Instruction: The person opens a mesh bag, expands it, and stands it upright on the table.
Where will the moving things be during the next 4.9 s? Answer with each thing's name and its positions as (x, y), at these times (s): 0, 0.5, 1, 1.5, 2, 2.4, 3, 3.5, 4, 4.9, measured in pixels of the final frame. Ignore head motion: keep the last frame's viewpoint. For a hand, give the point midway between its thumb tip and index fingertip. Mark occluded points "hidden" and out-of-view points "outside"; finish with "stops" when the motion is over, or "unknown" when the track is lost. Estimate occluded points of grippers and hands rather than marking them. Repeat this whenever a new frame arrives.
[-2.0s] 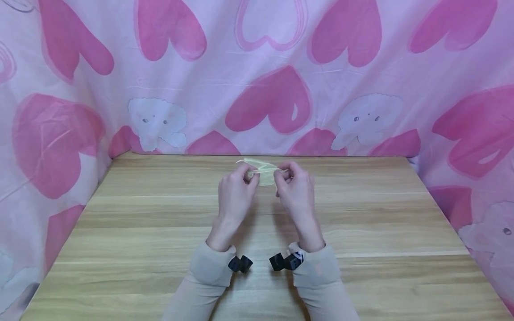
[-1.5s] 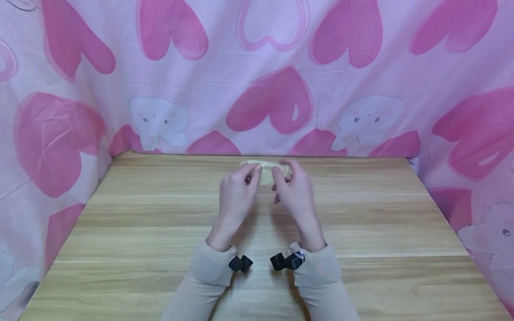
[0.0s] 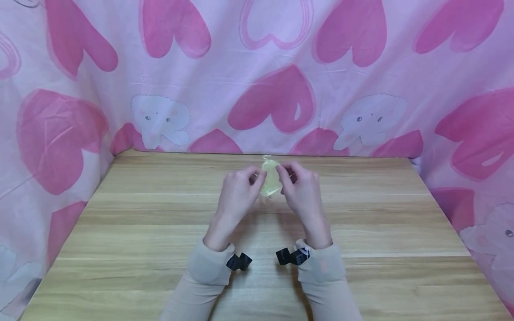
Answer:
small yellow mesh drawstring bag: (271, 177) (271, 176) (271, 173) (270, 169) (275, 167) (275, 167) (273, 163) (270, 160) (261, 162) (264, 162)
left hand: (266, 175) (268, 177) (262, 174) (258, 173) (265, 172) (262, 170) (259, 168) (265, 165) (257, 162) (256, 165)

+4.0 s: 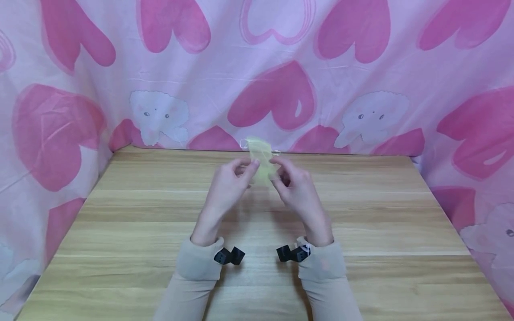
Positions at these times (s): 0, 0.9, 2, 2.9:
small yellow mesh drawstring bag: (261, 160) (264, 161) (265, 182) (265, 184)
left hand: (257, 161) (256, 163) (256, 182) (253, 178)
right hand: (272, 169) (287, 163) (278, 187) (278, 187)

